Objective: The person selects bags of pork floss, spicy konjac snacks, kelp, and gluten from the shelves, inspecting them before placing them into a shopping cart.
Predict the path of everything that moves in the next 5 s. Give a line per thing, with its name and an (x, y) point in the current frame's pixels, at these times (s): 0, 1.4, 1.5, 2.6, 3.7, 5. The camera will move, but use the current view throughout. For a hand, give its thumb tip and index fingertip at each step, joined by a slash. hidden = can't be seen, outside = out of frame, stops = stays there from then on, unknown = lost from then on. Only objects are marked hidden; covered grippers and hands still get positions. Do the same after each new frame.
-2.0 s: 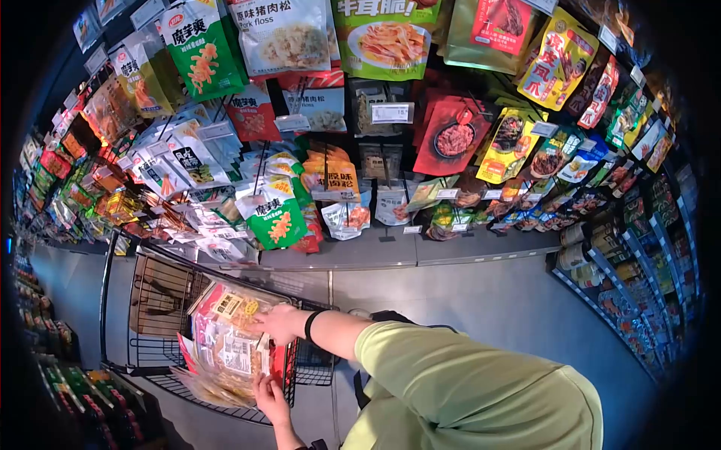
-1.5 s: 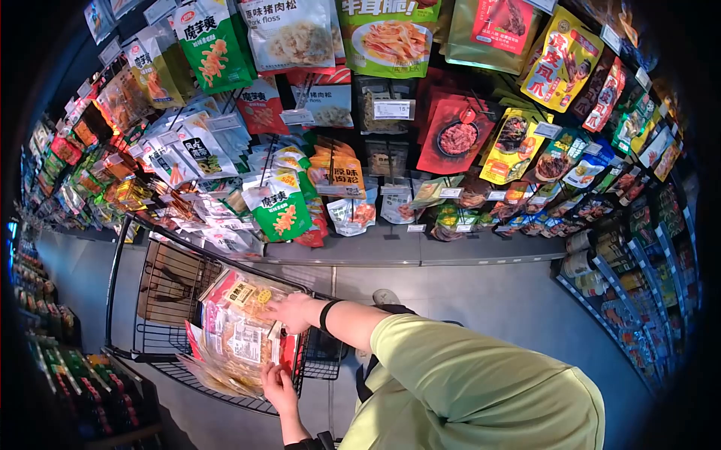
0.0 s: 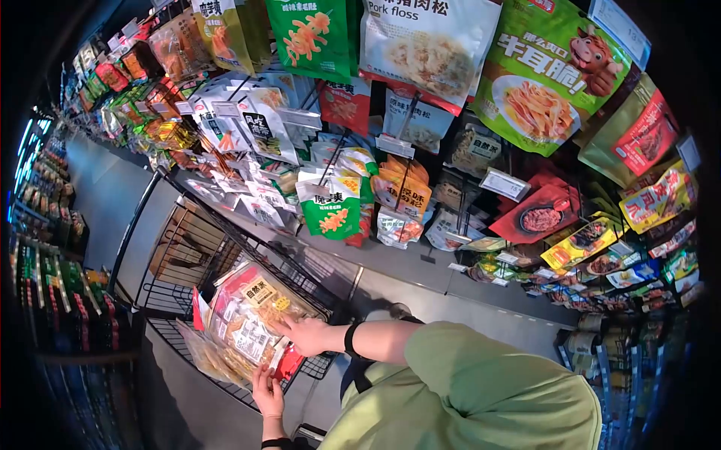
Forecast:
orange pork floss bag: (402, 193) (402, 193) (402, 193) (404, 226) (346, 246) (241, 294)
bunch of orange pork floss bags: (404, 172) (404, 172) (404, 172) (399, 218) (338, 228) (233, 300)
left hand: (275, 379)/(272, 371) (373, 227)/(373, 222) (376, 230)/(376, 225) (387, 195)/(393, 196) (307, 260)/(307, 253) (235, 335)/(225, 330)
right hand: (300, 345)/(275, 320) (420, 187)/(419, 180) (418, 187)/(418, 182) (409, 224)/(410, 220) (378, 254)/(369, 227) (252, 271)/(251, 258)

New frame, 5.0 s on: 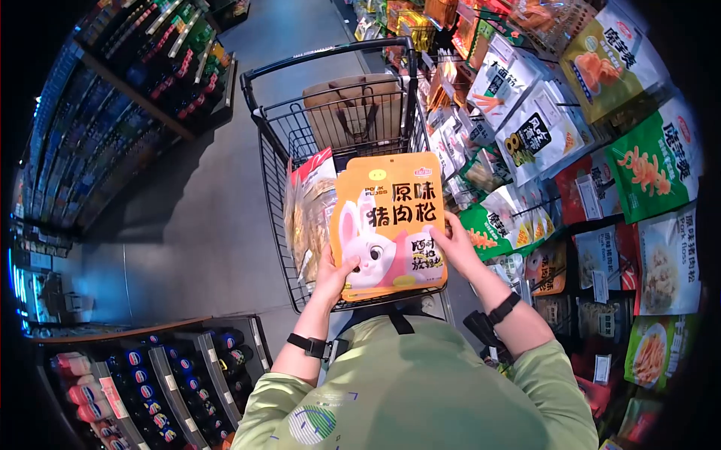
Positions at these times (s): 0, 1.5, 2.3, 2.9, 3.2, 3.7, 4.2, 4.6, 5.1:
orange pork floss bag: (390, 227) (412, 232) (371, 184) (405, 202) (406, 211) (405, 209) (398, 191) (400, 192) (363, 226)
bunch of orange pork floss bags: (385, 229) (354, 231) (368, 290) stops
left hand: (358, 259)/(348, 241) (400, 295)/(396, 250) (353, 267)/(360, 244) (329, 258)/(338, 234) (330, 257)/(339, 234) (329, 255)/(338, 232) (335, 263)/(338, 233) (336, 268)/(341, 238) (334, 260)/(333, 244)
right hand: (431, 231)/(435, 216) (448, 243)/(447, 240) (439, 239)/(427, 222) (479, 239)/(465, 225) (482, 237)/(465, 223) (480, 235)/(463, 223) (478, 238)/(466, 222) (476, 241)/(466, 223) (460, 258)/(454, 250)

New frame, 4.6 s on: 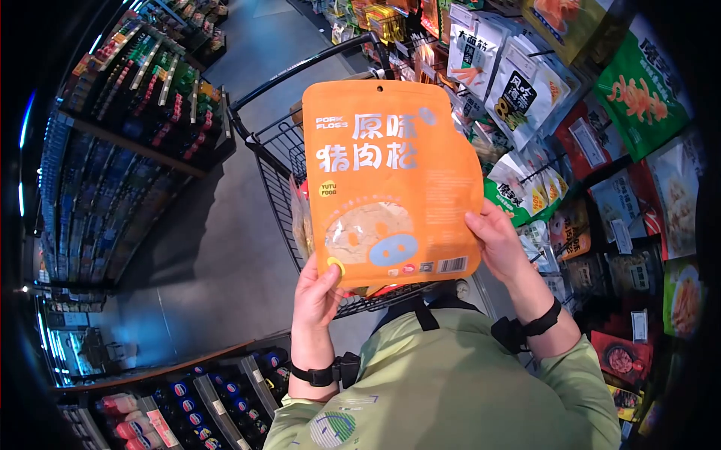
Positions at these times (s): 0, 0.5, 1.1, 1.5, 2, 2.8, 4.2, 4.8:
orange pork floss bag: (391, 183) (371, 224) (375, 215) stops
left hand: (334, 268)/(336, 239) (344, 262)/(342, 247) (487, 247)/(487, 240) (542, 253)/(539, 249) (542, 254)/(540, 252) (483, 265)/(483, 253) (420, 207)/(418, 202) (422, 186)/(417, 177)
right hand: (469, 215)/(456, 199) (468, 236)/(462, 229) (549, 268)/(551, 267) (555, 270)/(549, 270) (553, 271)/(548, 269) (536, 278)/(532, 278) (498, 306)/(496, 306) (594, 277)/(594, 266)

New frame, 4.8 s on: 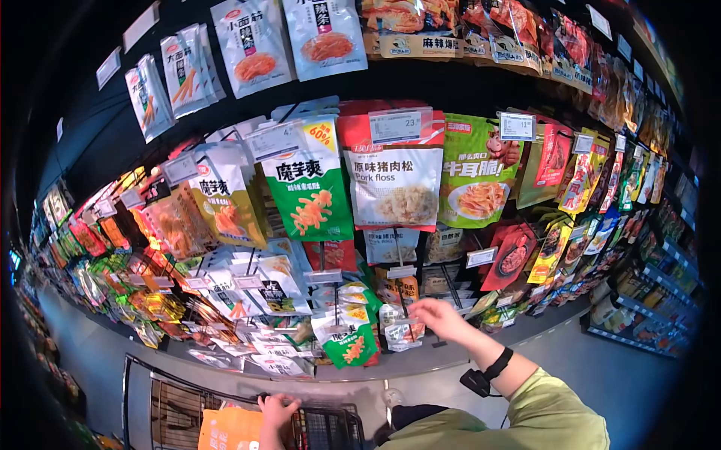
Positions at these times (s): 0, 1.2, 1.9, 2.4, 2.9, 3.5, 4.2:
red and white pork floss bag: (394, 171) (388, 184) (401, 205) (387, 274) (253, 276) (306, 292) (309, 295)
left hand: (298, 403)/(291, 401) (368, 191)/(352, 178) (376, 240)/(377, 232) (356, 308)/(349, 286) (311, 343)/(296, 313) (284, 345)/(292, 317) (269, 354)/(281, 322)
right hand: (416, 312)/(409, 308) (428, 187)/(427, 183) (445, 217)/(446, 209) (411, 293)/(399, 280) (311, 350)/(306, 293) (353, 307)/(339, 289) (342, 307)/(332, 292)

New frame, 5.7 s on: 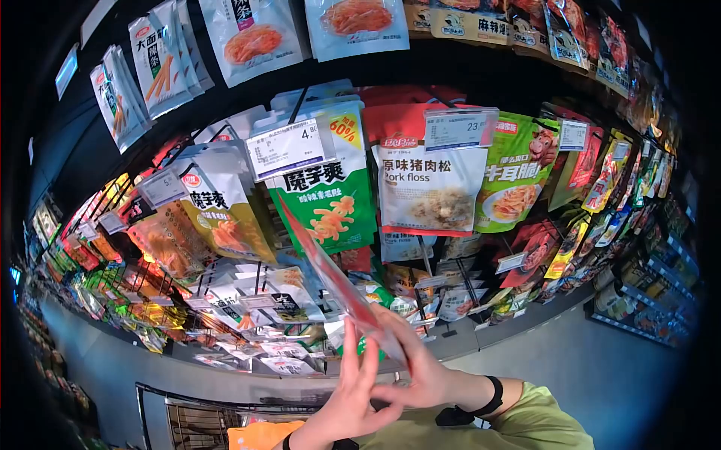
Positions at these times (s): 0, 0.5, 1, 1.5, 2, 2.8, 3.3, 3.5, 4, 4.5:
red and white pork floss bag: (344, 287) (373, 305) (388, 306) (394, 306) (390, 300) (299, 411) (232, 444) stops
left hand: (397, 396)/(378, 345) (340, 364)/(320, 326) (342, 368)/(339, 345) (343, 369)/(341, 347) (355, 352)/(351, 331) outside/(278, 449) outside outside (320, 367)/(320, 350) (421, 225)/(379, 191)
right hand: (374, 383)/(383, 315) (436, 348)/(410, 335) (437, 347)/(412, 330) (437, 346)/(411, 329) (437, 332)/(420, 320) (286, 415)/(284, 414) (248, 436)/(246, 430) (274, 409)/(272, 411) (398, 310)/(387, 304) (459, 203)/(481, 174)

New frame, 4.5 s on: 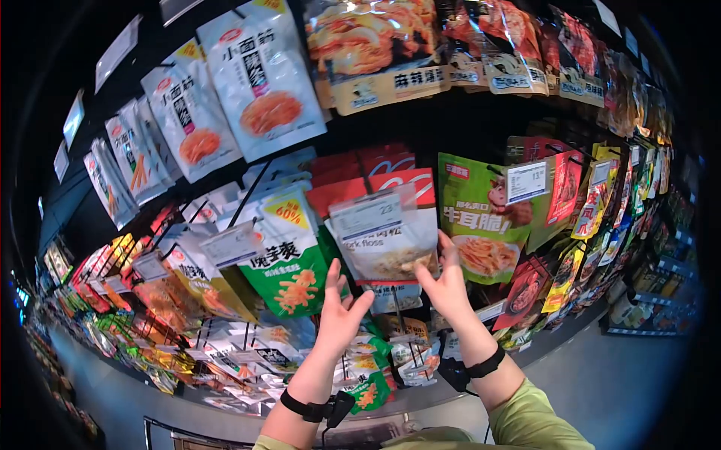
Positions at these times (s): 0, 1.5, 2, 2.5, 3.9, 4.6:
bunch of red and white pork floss bags: (381, 228) (367, 232) (365, 232) (393, 264) (281, 446) outside
left hand: (372, 294)/(335, 262) (357, 252)/(336, 238) (344, 250)/(328, 248) (368, 298)/(344, 265) outside outside
right hand: (415, 266)/(441, 232) (401, 255)/(428, 216) (398, 234)/(396, 222) (433, 261)/(426, 240) (241, 438)/(240, 433) outside/(248, 448)

